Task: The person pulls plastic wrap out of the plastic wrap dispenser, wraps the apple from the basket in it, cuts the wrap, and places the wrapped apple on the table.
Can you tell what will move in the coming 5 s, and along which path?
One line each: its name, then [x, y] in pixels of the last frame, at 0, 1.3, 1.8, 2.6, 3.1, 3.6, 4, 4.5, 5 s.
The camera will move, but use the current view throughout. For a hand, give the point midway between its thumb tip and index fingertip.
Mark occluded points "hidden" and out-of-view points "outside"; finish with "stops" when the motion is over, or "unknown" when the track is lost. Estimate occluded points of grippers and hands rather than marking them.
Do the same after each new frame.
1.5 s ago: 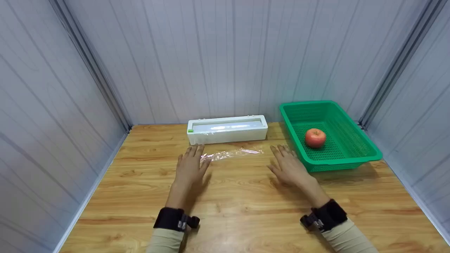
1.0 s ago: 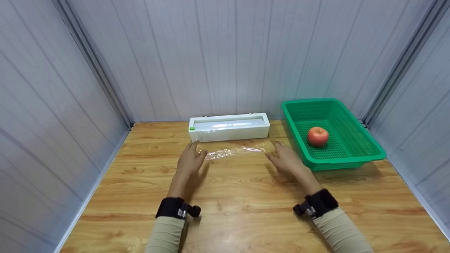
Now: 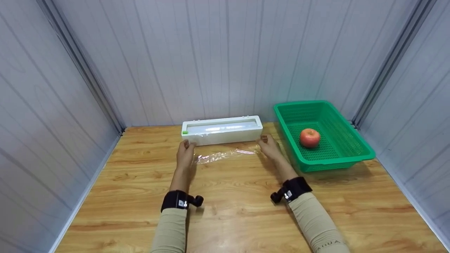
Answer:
clear plastic wrap: [225, 150] [224, 147] [223, 149] [224, 147] [224, 146] [224, 145] [224, 144] stops
left hand: [188, 140] [194, 147] [193, 149] [192, 148] [190, 144] [189, 141] [189, 141] [189, 139] [188, 137]
right hand: [258, 137] [251, 141] [250, 142] [252, 141] [253, 139] [254, 136] [254, 134] stops

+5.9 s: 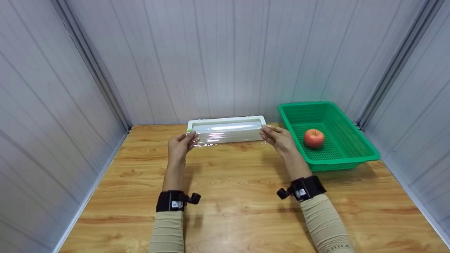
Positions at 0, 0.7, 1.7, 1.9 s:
right hand: [262, 126] [264, 124] [267, 119] [267, 118]

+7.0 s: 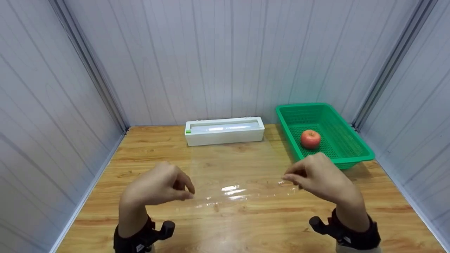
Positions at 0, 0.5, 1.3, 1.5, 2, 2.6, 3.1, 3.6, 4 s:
clear plastic wrap: [232, 172] [233, 183] [231, 187] stops
left hand: [192, 196] [192, 207] [227, 199] [224, 204] unknown
right hand: [281, 177] [280, 202] [273, 222] [273, 227] [268, 201] [248, 192] unknown

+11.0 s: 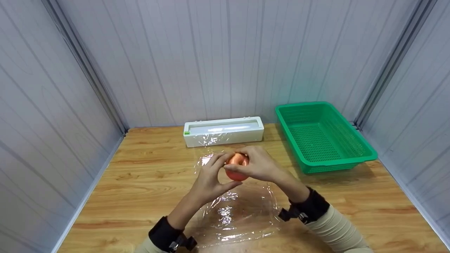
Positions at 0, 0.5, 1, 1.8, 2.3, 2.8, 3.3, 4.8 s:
clear plastic wrap: [231, 191] [231, 191] [231, 191] [231, 191] [231, 191] [231, 191] [231, 191] [232, 181]
red apple: [237, 167] [236, 167] [234, 174] [230, 191] [230, 196] stops
left hand: [236, 167] [234, 167] [230, 174] [227, 191] [226, 197] [226, 198] [210, 208] [208, 229]
right hand: [226, 163] [231, 162] [235, 171] [231, 190] [230, 195] [231, 195] [247, 190] [270, 215]

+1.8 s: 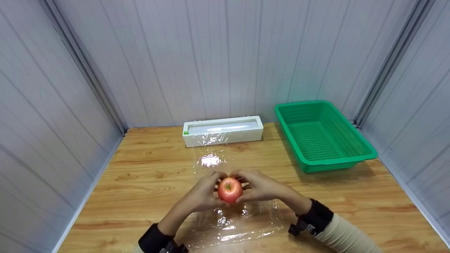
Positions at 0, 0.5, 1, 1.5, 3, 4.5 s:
clear plastic wrap: [229, 186] [229, 186] [229, 186] [229, 186] [231, 181] [227, 176]
left hand: [226, 191] [225, 197] [226, 198] [210, 208] [208, 229] [198, 197]
right hand: [230, 189] [229, 194] [230, 195] [247, 190] [270, 215] [265, 190]

